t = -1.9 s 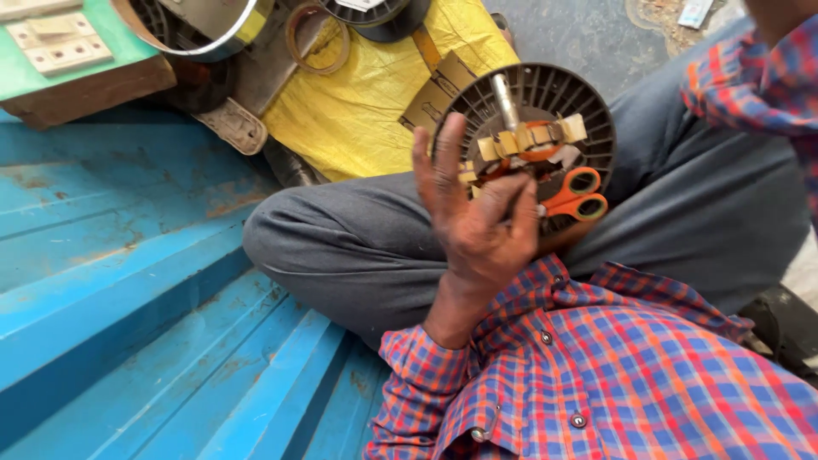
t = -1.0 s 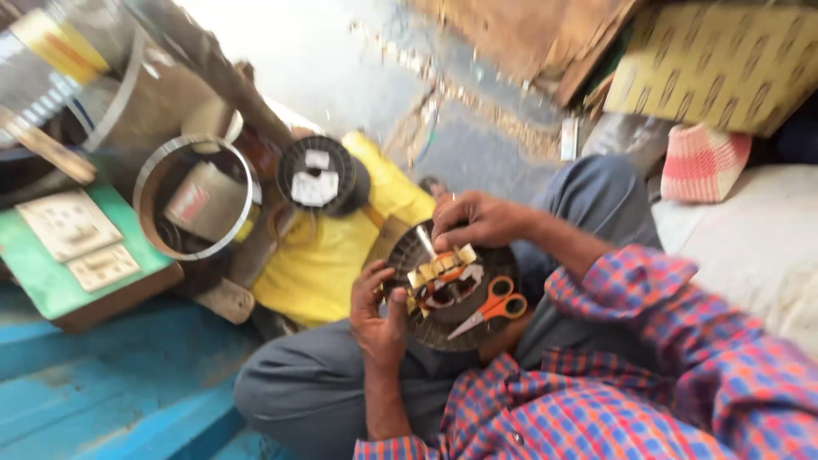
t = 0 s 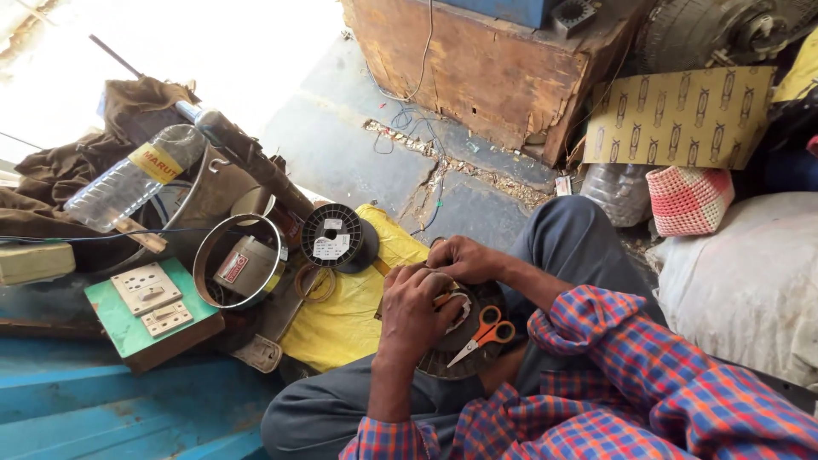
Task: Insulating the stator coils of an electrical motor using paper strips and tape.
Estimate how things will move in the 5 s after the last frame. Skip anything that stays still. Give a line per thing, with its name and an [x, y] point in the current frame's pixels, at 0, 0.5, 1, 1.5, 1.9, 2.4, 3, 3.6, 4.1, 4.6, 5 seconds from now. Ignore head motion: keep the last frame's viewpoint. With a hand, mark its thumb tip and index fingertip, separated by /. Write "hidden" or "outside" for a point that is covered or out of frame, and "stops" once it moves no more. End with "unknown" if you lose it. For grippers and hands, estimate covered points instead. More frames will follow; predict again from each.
motor stator with copper coils and paper strips: [446, 295] [434, 292] [434, 292] [430, 293] stops
left hand: [461, 299]/[451, 284] [443, 306]/[424, 281] [429, 304]/[421, 295] [376, 332]/[361, 317] [403, 332]/[400, 330] stops

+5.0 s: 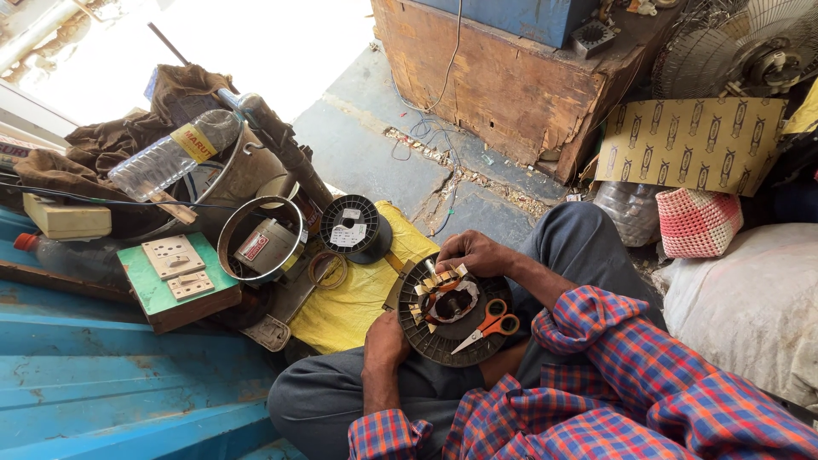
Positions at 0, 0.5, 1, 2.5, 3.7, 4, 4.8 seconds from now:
motor stator with copper coils and paper strips: [441, 280] [441, 280] [440, 279] [447, 286] [455, 298] [457, 307] [428, 292]
thin copper wire: hidden hidden hidden hidden hidden [461, 276] [431, 286]
left hand: [408, 322]/[406, 319] [409, 322]/[406, 321] [409, 320]/[406, 318] [414, 325]/[411, 322] [409, 295]/[408, 289] [452, 281]/[445, 292] [431, 316]/[422, 310]
right hand: [440, 272]/[438, 270] [439, 270]/[439, 269] [439, 270]/[438, 269] [444, 274]/[445, 273] [451, 278]/[448, 275] [461, 264]/[465, 258] [445, 278]/[445, 277]

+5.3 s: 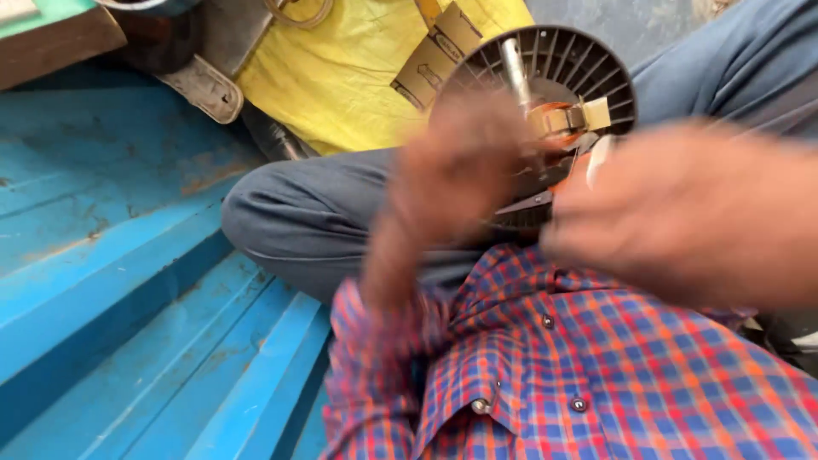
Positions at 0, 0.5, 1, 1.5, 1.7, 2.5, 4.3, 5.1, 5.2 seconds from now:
motor stator with copper coils and paper strips: [547, 123] [530, 129] [518, 137] [546, 140] [546, 132] [521, 143] [513, 129] [531, 130] [512, 133]
thin copper wire: [562, 185] [572, 142] [529, 178] [541, 107] [546, 64] hidden hidden [576, 160] [572, 167]
left hand: [507, 131]/[510, 119] [539, 85]/[527, 67] [551, 197]/[540, 162] [556, 185]/[550, 177] [559, 101]/[539, 89] [554, 81]/[531, 69] [540, 84]/[517, 76] [526, 88]/[526, 72] [538, 184]/[544, 166]
right hand: [612, 234]/[585, 225] [626, 179]/[597, 165] [587, 176]/[545, 167] [554, 77]/[541, 67] [575, 48]/[574, 44] [606, 86]/[595, 78] [631, 63]/[618, 61] [633, 205]/[610, 193] [588, 174]/[562, 172]

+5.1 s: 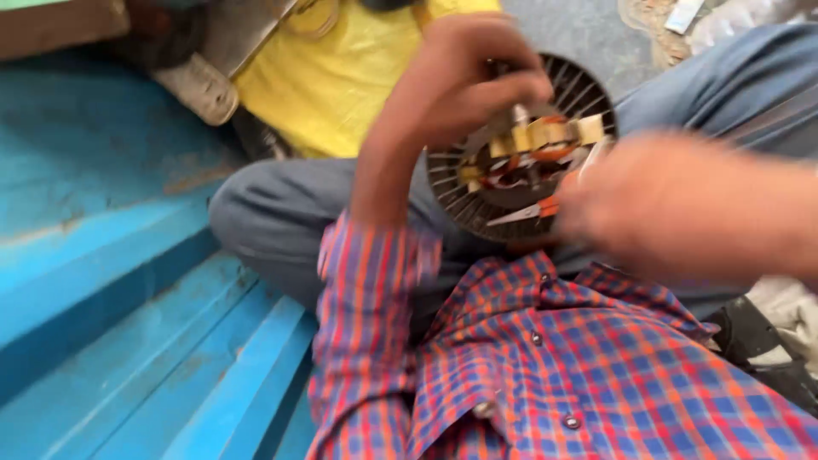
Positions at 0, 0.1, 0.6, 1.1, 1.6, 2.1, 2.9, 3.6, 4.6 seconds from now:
thin copper wire: [569, 172] [565, 178] [552, 201] [565, 118] [547, 111] [523, 101] [530, 94] [525, 97] [546, 195]
left hand: [531, 96]/[532, 81] [542, 187]/[551, 168] [530, 96]/[524, 82] [531, 122]/[510, 100] [544, 93]/[521, 81] [532, 148]/[515, 140] [539, 166]/[531, 162] [528, 162]/[519, 152] [523, 116]/[523, 94]
right hand: [621, 218]/[601, 205] [583, 183]/[559, 180] [609, 250]/[601, 233] [611, 160]/[590, 144] [565, 67]/[563, 49] [532, 80]/[526, 66] [544, 90]/[541, 77] [541, 89]/[530, 74] [602, 239]/[591, 227]

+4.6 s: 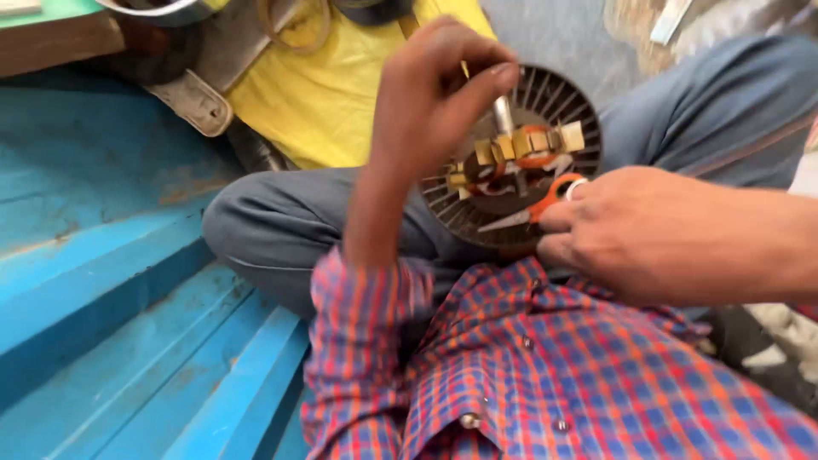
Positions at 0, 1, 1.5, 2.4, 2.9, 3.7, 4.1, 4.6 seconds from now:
motor stator with copper coils and paper strips: [519, 147] [517, 144] [521, 138] [533, 136] [510, 144] [516, 138] [520, 140] [519, 149]
thin copper wire: [543, 204] [539, 179] [519, 100] [567, 151] [560, 162] [551, 180] [548, 171] [544, 156]
left hand: [519, 127]/[519, 106] [541, 183]/[544, 158] [527, 107]/[508, 101] [549, 100]/[534, 81] [536, 85]/[511, 69] [509, 120]/[504, 103] [525, 181]/[513, 152] [555, 195]/[549, 185]
right hand: [600, 247]/[589, 235] [561, 177]/[547, 165] [546, 77]/[551, 64] [635, 195]/[594, 183] unknown

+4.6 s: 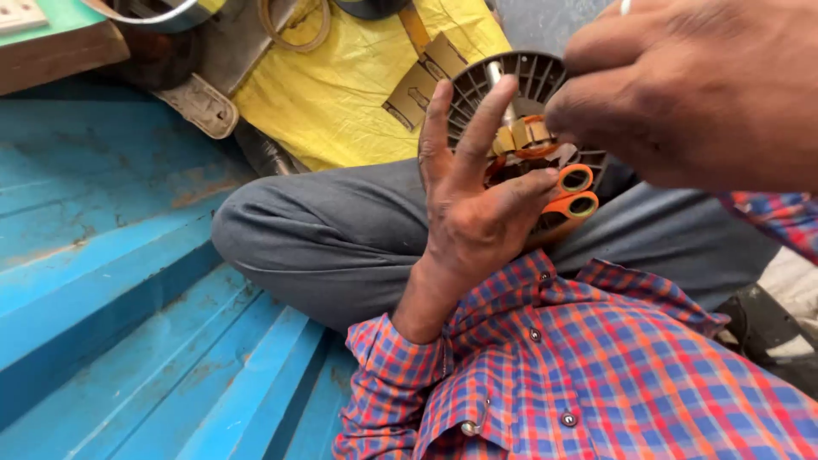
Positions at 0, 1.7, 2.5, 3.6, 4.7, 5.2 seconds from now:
motor stator with copper coils and paper strips: [524, 137] [514, 139] [513, 135] [513, 130] [490, 150] [537, 128]
thin copper wire: [552, 143] [556, 112] hidden [517, 127] hidden [569, 183]
left hand: [564, 186]/[558, 176] [523, 108]/[514, 89] [531, 74]/[504, 73] [522, 158]/[510, 151] [524, 221]/[528, 207] [530, 112]/[526, 91]
right hand: [589, 151]/[563, 129] [595, 124]/[581, 109] unknown

